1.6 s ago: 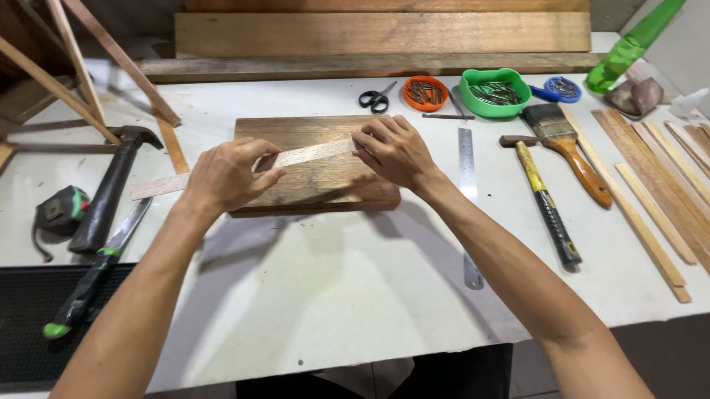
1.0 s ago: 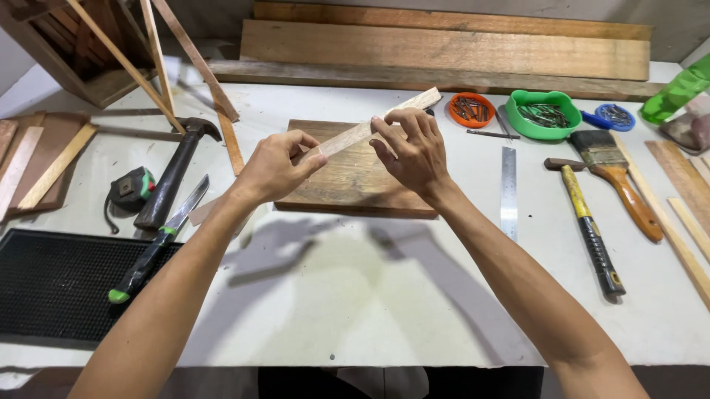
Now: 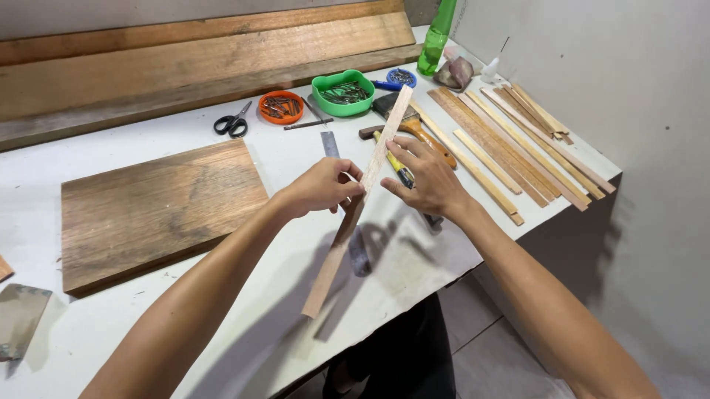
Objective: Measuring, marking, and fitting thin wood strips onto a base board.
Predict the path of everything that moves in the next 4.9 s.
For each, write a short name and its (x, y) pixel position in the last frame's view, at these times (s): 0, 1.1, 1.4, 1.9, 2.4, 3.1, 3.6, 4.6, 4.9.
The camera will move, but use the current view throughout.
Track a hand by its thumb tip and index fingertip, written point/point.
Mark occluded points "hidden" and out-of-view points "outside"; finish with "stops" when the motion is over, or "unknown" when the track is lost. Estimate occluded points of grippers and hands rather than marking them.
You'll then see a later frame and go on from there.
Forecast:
long pale wood strip: (362, 194) (461, 147) (462, 152) (462, 158) (461, 165) (445, 163) stops
left hand: (362, 186)/(362, 186) (470, 133)/(455, 127) (470, 137)/(458, 133) (466, 145)/(461, 148) (456, 149)/(452, 150) (446, 170)/(440, 171) (471, 180)/(469, 171) (518, 103)/(515, 97) (522, 104)/(526, 102)
right hand: (383, 185)/(387, 142) (476, 146)/(467, 123) (475, 148)/(467, 129) (476, 156)/(466, 141) (467, 165)/(468, 158) (473, 183)/(474, 184) (508, 182)/(513, 175) (554, 125)/(555, 121) (549, 129)/(545, 124)

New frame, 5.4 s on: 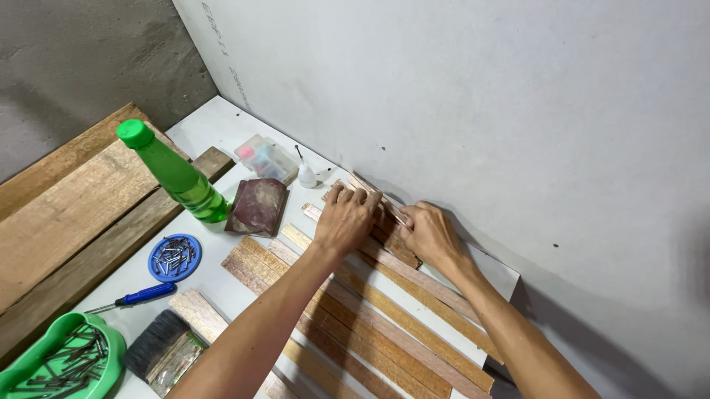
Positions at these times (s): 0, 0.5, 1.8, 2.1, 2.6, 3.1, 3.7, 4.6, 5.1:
short light wood strip: hidden hidden hidden hidden (372, 228) (376, 221) (384, 220) outside outside
short dark brown wood strip: (392, 209) (359, 253) (387, 236) hidden hidden hidden hidden hidden hidden
left hand: (369, 218)/(372, 199) (329, 254)/(332, 250) (363, 230)/(370, 216) (365, 229)/(373, 210) (359, 259)/(360, 242) (360, 233)/(366, 218) (357, 227)/(362, 220) outside outside
right hand: (410, 230)/(403, 212) (378, 264)/(377, 255) (400, 252)/(406, 243) (414, 242)/(408, 240) (411, 259)/(411, 258) (390, 250)/(391, 232) (411, 236)/(408, 236) outside outside

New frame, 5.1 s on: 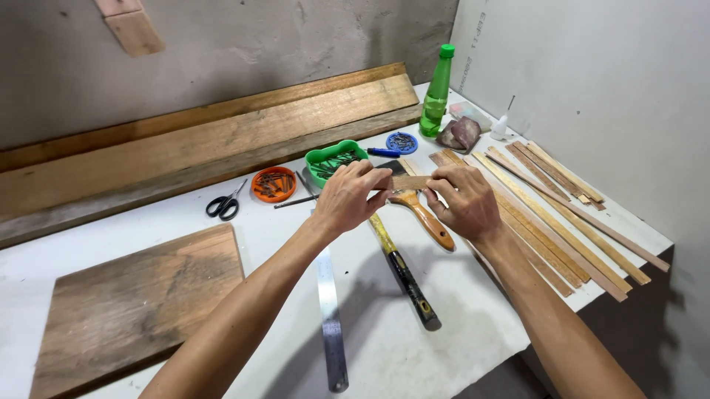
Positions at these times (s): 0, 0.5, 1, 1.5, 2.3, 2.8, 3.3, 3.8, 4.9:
short light wood strip: (408, 182) (273, 215) (88, 303) (71, 366) (131, 326) (133, 322) (140, 320) (131, 322) (148, 297)
left hand: (388, 196)/(387, 175) (248, 245)/(238, 237) (12, 359)/(26, 348) outside (55, 358)/(72, 347) (39, 382)/(38, 379) (42, 397)/(35, 398) outside/(14, 396) outside
right hand: (426, 191)/(430, 187) (296, 224)/(284, 222) (106, 325)/(74, 316) (75, 382)/(29, 369) (117, 342)/(109, 334) (111, 343)/(114, 336) (98, 353)/(109, 344) (96, 353)/(113, 346) outside

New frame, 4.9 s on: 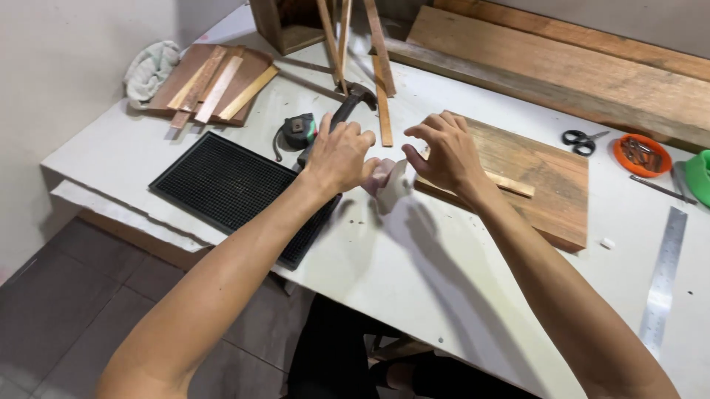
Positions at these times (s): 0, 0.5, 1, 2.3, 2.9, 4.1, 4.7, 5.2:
knife with black and green handle: (320, 185) (320, 185) (324, 173) (446, 178) (413, 175) (416, 170) stops
left hand: (379, 165)/(372, 144) (316, 170)/(305, 161) (313, 185)/(310, 164) (459, 195)/(453, 192) (411, 182)/(404, 174) (413, 175)/(409, 141) stops
right hand: (405, 148)/(408, 137) (335, 167)/(326, 156) (331, 167)/(324, 160) (481, 183)/(475, 155) (436, 164)/(438, 151) (428, 147)/(430, 145) stops

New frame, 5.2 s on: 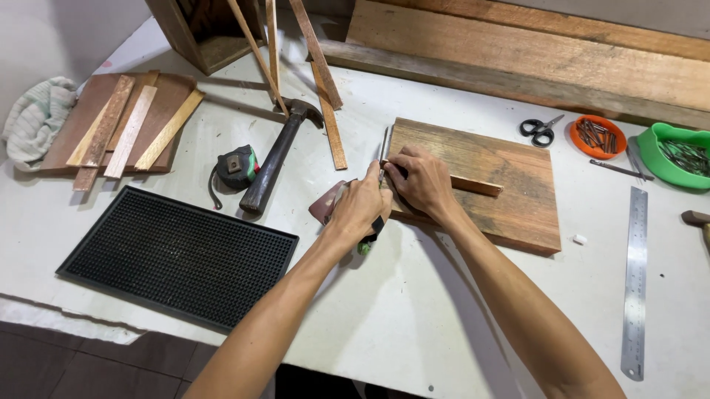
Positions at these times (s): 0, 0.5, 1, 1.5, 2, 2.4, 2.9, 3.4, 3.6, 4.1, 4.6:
knife with black and green handle: (378, 183) (380, 188) (379, 185) (378, 182) (376, 186) (365, 176) (377, 185) (364, 189) (359, 187) (365, 191) (366, 186)
left hand: (378, 193)/(371, 162) (380, 199)/(368, 165) (378, 198)/(366, 165) (376, 198)/(370, 168) (374, 194)/(369, 174) (374, 174)/(375, 172) (363, 193)/(375, 160) (360, 195)/(365, 171) (357, 186)/(361, 168) (363, 194)/(371, 170) (361, 193)/(368, 169)
right hand: (387, 165)/(391, 163) (389, 163)/(394, 161) (389, 162)/(392, 158) (389, 162)/(393, 160) (390, 163)/(393, 162) (391, 170)/(389, 164) (391, 176)/(397, 171) (391, 176)/(397, 173) (390, 177)/(396, 175) (390, 180)/(395, 179) (391, 173)/(397, 170)

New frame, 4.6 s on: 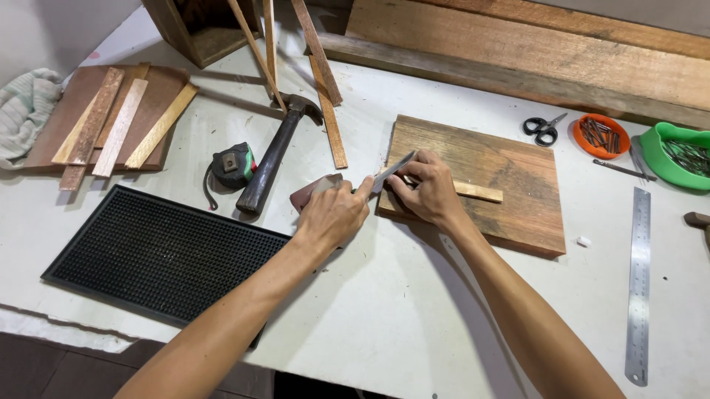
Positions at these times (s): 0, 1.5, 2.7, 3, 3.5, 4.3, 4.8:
short light wood strip: (447, 186) (449, 193) (433, 189) (444, 191) stops
knife with black and green handle: (366, 194) (369, 194) (346, 198) (290, 212) (263, 233) (268, 238) (271, 240)
left hand: (361, 201)/(368, 176) (366, 199)/(372, 173) (346, 204)/(348, 184) (294, 219)/(287, 199) (264, 238)/(258, 225) (352, 204)/(344, 187) (402, 180)/(401, 178)
right hand: (392, 179)/(398, 176) (393, 179)/(400, 180) (394, 180)/(395, 173) (327, 215)/(311, 178) (292, 240)/(288, 207) (399, 206)/(394, 170) (449, 197)/(452, 185)

